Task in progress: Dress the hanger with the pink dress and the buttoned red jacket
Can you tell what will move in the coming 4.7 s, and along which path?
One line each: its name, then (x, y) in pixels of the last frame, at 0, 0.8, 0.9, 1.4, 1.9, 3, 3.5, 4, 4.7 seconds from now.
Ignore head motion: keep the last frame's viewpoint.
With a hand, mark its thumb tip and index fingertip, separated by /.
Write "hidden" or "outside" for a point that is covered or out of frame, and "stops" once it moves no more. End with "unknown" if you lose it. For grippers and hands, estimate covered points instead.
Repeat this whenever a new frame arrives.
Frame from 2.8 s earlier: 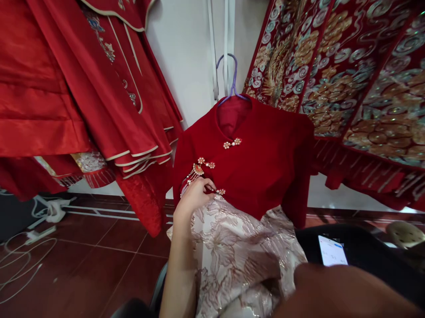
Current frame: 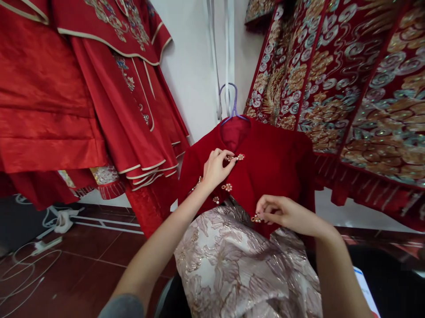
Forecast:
red velvet jacket: (251, 175) (264, 178) (260, 179) (253, 143) (244, 142) (184, 195) stops
pink brocade dress: (242, 263) (242, 263) (242, 263) (242, 263) (246, 239) (238, 235) (240, 237) (243, 242) (244, 240)
left hand: (236, 159)/(235, 157) (239, 156)/(236, 158) (241, 155)/(236, 156) (214, 157)/(205, 158) (213, 157)/(197, 154) (201, 148)/(192, 151) (182, 169)/(186, 170) (209, 154)/(210, 166) (202, 152)/(205, 157)
right hand: (258, 215)/(260, 216) (277, 204)/(271, 199) (265, 174)/(259, 168) (241, 163)/(264, 149) (268, 155)/(285, 136) (277, 138)/(282, 135) unknown

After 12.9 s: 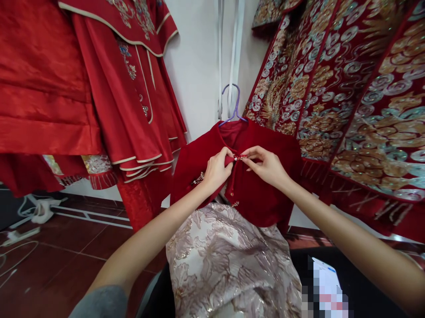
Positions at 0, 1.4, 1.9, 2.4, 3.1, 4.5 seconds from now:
red velvet jacket: (242, 177) (244, 177) (243, 171) (243, 170) (240, 171) (238, 169)
left hand: (230, 163)/(234, 157) (237, 159)/(237, 161) (228, 170)/(236, 167) unknown
right hand: (242, 160)/(243, 157) (242, 158)/(243, 149) (235, 185)/(243, 178) (233, 189)/(237, 179) (220, 182)/(221, 177) (216, 176)/(215, 173)

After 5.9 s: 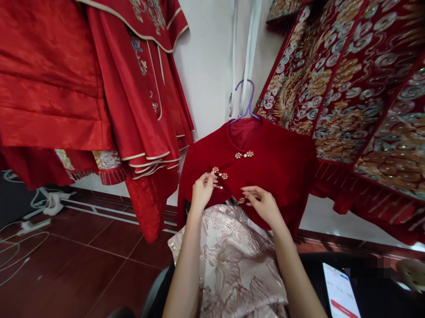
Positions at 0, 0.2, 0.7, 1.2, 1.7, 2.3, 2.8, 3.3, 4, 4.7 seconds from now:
left hand: (215, 175)/(218, 179) (219, 190)/(223, 190) (221, 202)/(224, 197) (224, 199)/(223, 196) (222, 198)/(222, 196) (212, 190)/(215, 189) (221, 199)/(224, 196) (226, 200)/(223, 198) (227, 197)/(223, 195) (227, 198)/(221, 195)
right hand: (245, 192)/(242, 189) (241, 201)/(242, 198) (230, 198)/(231, 196) (229, 196)/(228, 194) (229, 196)/(228, 194) (249, 192)/(255, 190) (230, 199)/(232, 193) stops

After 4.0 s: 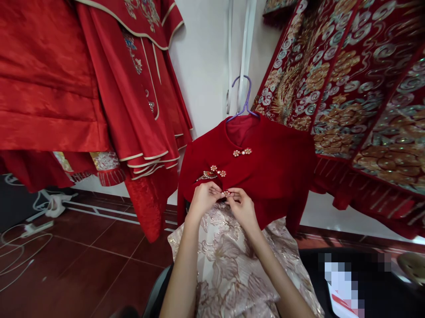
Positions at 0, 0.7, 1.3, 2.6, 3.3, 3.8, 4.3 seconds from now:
left hand: (226, 196)/(222, 194) (226, 197)/(220, 194) (218, 172)/(222, 170) (247, 152)/(246, 152) (246, 154)/(246, 151) (246, 155)/(244, 151) (241, 146)/(242, 147)
right hand: (228, 195)/(228, 192) (229, 195)/(228, 192) (251, 198)/(248, 202) (334, 204)/(339, 208) (298, 195)/(296, 197) (294, 193)/(292, 196) (273, 178)/(270, 177)

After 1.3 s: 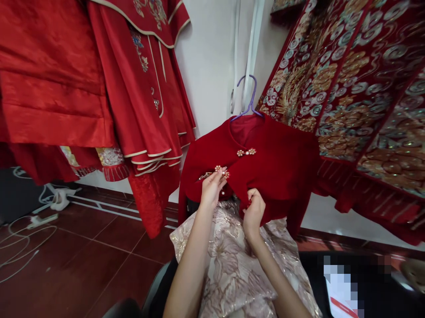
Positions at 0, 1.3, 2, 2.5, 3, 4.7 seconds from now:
left hand: (221, 171)/(225, 169) (250, 152)/(250, 152) (250, 154)/(250, 151) (250, 155)/(248, 151) (245, 146)/(245, 147) unknown
right hand: (253, 197)/(250, 202) (337, 206)/(342, 210) (300, 196)/(299, 198) (297, 194)/(295, 197) (276, 179)/(273, 177) unknown

